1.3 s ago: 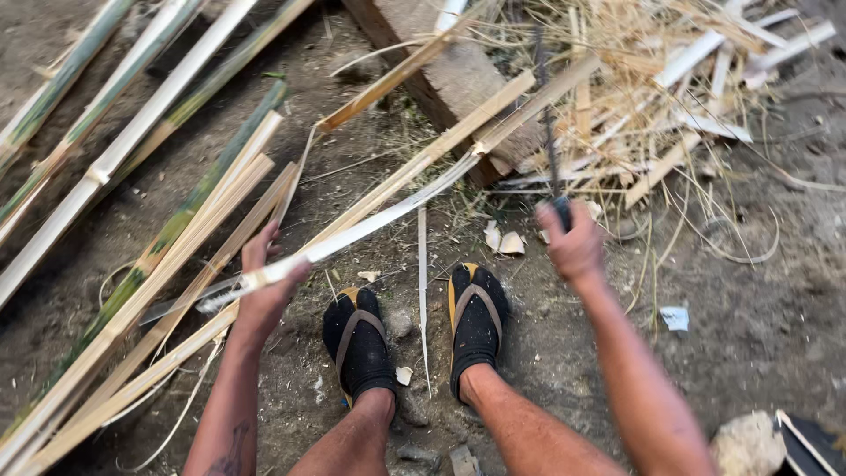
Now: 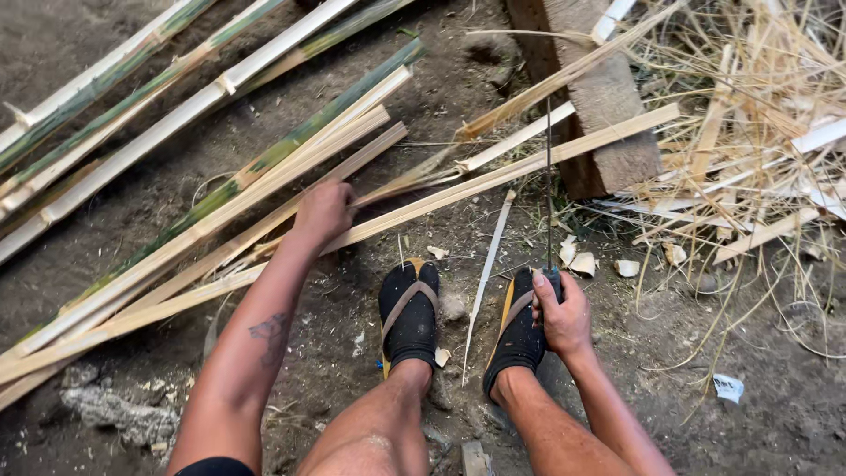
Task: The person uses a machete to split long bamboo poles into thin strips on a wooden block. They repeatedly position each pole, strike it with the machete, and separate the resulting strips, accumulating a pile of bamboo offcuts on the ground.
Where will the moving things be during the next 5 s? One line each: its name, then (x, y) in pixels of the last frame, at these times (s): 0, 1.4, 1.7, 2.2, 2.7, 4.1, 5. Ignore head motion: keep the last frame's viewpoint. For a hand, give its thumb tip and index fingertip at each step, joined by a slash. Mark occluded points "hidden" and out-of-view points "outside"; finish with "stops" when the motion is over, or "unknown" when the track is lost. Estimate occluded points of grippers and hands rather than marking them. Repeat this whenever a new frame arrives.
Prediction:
machete with dark handle: (550, 212) (602, 228) (604, 245) (611, 236) (603, 245) (626, 174) (525, 181)
long pale bamboo strip: (324, 246) (324, 246) (324, 246) (359, 193) (423, 184) (535, 137) (525, 141)
bent, split bamboo offcut: (456, 161) (556, 172) (789, 168) (771, 80) stops
left hand: (357, 209)/(353, 198) (568, 176)/(564, 174) (790, 196)/outside (379, 199)/(383, 181) (506, 194)/(499, 124) (451, 213)/(438, 178) (404, 224)/(395, 226)
right hand: (536, 276)/(537, 290) (577, 288)/(576, 287) (568, 293)/(566, 298) (570, 292)/(572, 296) (565, 294)/(566, 302) (648, 235)/(678, 238) (535, 251)/(563, 256)

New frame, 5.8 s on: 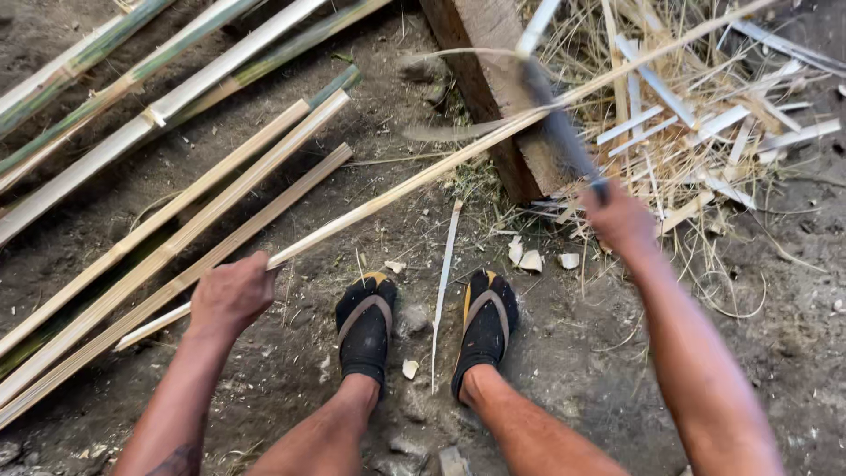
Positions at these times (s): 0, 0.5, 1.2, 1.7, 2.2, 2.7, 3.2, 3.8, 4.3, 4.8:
machete with dark handle: (566, 139) (423, 206) (448, 208) (549, 154) (438, 223) (460, 204) (504, 173) (512, 165) (435, 236) (540, 139)
long pale bamboo strip: (449, 161) (468, 140) (458, 154) (473, 151) (477, 156) (475, 159) (466, 163) (459, 170) (464, 170) (433, 175)
left hand: (269, 268)/(257, 282) (347, 218)/(331, 227) (312, 253)/(290, 253) (368, 243)/(339, 236) (376, 239)/(360, 249) (378, 240)/(363, 246) (351, 258)/(329, 259) (346, 250)/(331, 260) (350, 235)/(343, 245) (305, 261)/(291, 271)
right hand: (580, 193)/(600, 200) (462, 259)/(489, 253) (504, 256)/(530, 252) (559, 213)/(582, 223) (469, 279)/(497, 274) (478, 275)/(504, 272) (519, 235)/(542, 247) (531, 230)/(557, 237) (487, 272)/(513, 265) (556, 202)/(576, 206)

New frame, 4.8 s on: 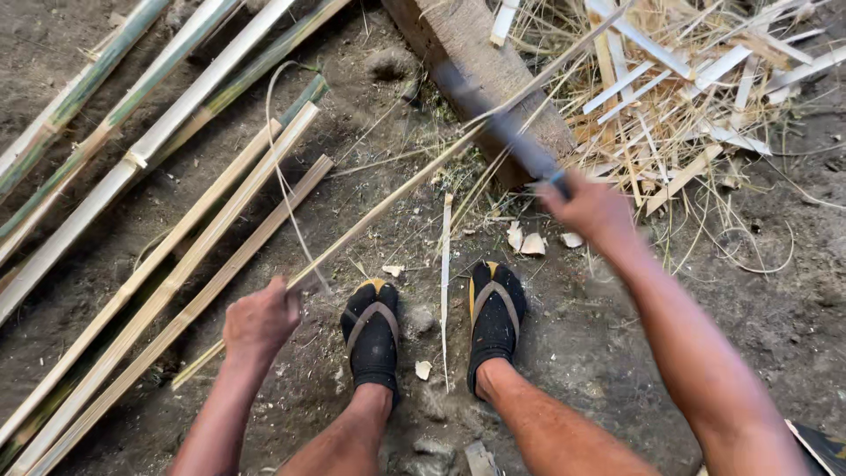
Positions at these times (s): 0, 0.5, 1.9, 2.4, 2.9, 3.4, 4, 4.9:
machete with dark handle: (509, 135) (465, 171) (506, 150) (526, 126) (454, 207) (533, 130) (503, 142) (422, 239)
long pale bamboo strip: (410, 185) (397, 201) (369, 228) (366, 230) (398, 224) (364, 244) (345, 239) (356, 244)
left hand: (293, 290)/(282, 301) (388, 217)/(385, 228) (302, 288)/(295, 292) (335, 266)/(323, 270) (419, 212)/(410, 223) (345, 267)/(350, 269) (306, 282)/(301, 281) (313, 285)/(313, 283)
right hand: (534, 195)/(556, 195) (494, 238)/(518, 239) (527, 204)/(553, 209) (543, 189)/(571, 178) (506, 234)/(528, 224) (535, 187)/(561, 190) (520, 196)/(543, 191) (483, 268)/(507, 255)

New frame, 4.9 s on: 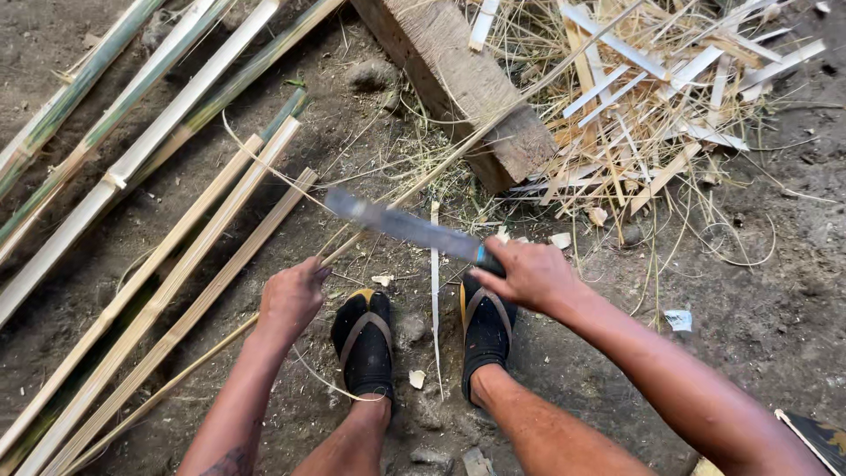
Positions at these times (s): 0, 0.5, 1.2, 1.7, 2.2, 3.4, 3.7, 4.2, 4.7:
machete with dark handle: (423, 234) (532, 133) (436, 199) (448, 195) (494, 140) (549, 106) (486, 155) (525, 137) (496, 157)
long pale bamboo strip: (357, 238) (358, 225) (363, 230) (351, 234) (340, 238) (341, 232) (373, 224) (358, 226) (368, 231)
left hand: (315, 279)/(315, 278) (319, 269)/(311, 268) (368, 238)/(357, 249) (315, 276)/(302, 280) (323, 263)/(318, 264) (296, 283)/(282, 290) (399, 209)/(396, 205) (327, 261)/(319, 248) (378, 227)/(370, 233)
right hand: (484, 263)/(508, 250) (553, 191)/(578, 195) (468, 272)/(494, 264) (491, 240)/(515, 233) (517, 204)/(544, 202) (570, 168)/(597, 166) (510, 220)/(533, 223) (551, 200)/(572, 207) (513, 233)/(537, 234)

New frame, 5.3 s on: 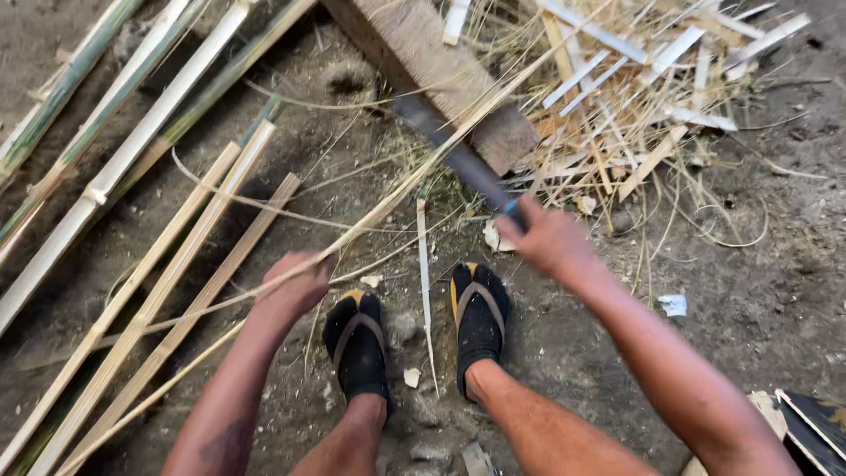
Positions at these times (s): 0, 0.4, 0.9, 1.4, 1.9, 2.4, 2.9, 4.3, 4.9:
machete with dark handle: (467, 165) (428, 205) (553, 104) (557, 85) (557, 103) (407, 228) (412, 242) (423, 218) (458, 194)
long pale bamboo strip: (337, 247) (340, 241) (338, 239) (331, 246) (331, 244) (364, 238) (362, 246) (351, 248) (349, 246)
left hand: (325, 262)/(318, 271) (355, 241)/(339, 257) (296, 289)/(282, 305) (276, 310)/(268, 317) (276, 304)/(264, 317) (376, 243)/(372, 245) (375, 238)/(366, 244) (361, 244)/(361, 244) (351, 257)/(339, 264)
right hand: (499, 230)/(522, 230) (472, 253)/(491, 232) (573, 165)/(592, 174) (570, 143)/(602, 151) (568, 162)/(594, 171) (458, 278)/(481, 262) (466, 275)/(489, 263) (463, 278)/(487, 263) (495, 247)/(515, 243)

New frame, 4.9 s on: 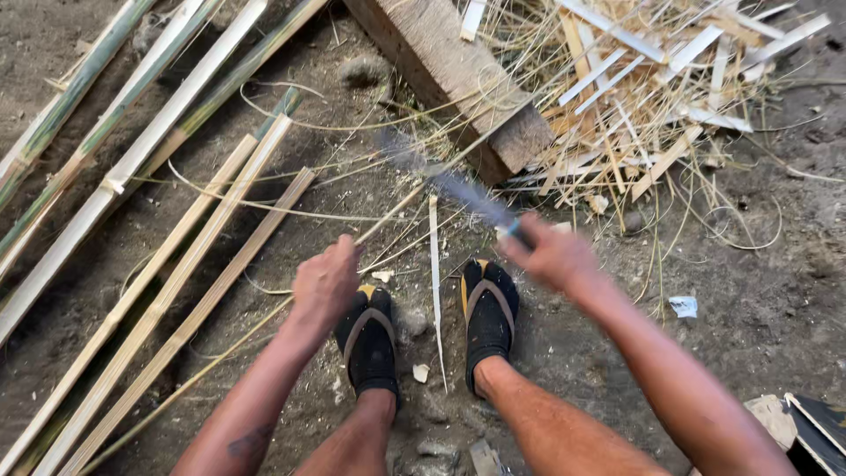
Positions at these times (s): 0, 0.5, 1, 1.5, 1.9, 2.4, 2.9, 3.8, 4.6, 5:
machete with dark handle: (463, 193) (454, 190) (493, 148) (503, 154) (524, 134) (495, 157) (453, 208) (540, 125) (513, 125) (577, 92)
long pale bamboo strip: (354, 246) (347, 240) (343, 240) (353, 229) (351, 241) (341, 245) (363, 235) (373, 233) (351, 236) (348, 237)
left hand: (357, 257)/(345, 264) (336, 257)/(319, 268) (290, 290)/(276, 305) (405, 206)/(390, 223) (326, 269)/(305, 280) (322, 263)/(322, 271) (389, 222)/(379, 237) (328, 276)/(321, 280) (326, 270)/(307, 280) (290, 290)/(274, 303)
right hand: (500, 246)/(520, 242) (496, 247)/(517, 242) (530, 209)/(544, 197) (522, 219)/(542, 224) (541, 193)/(570, 196) (516, 232)/(542, 221) (492, 258)/(516, 245) (557, 184)/(580, 189) (532, 191)/(558, 199) (583, 159)/(609, 163)

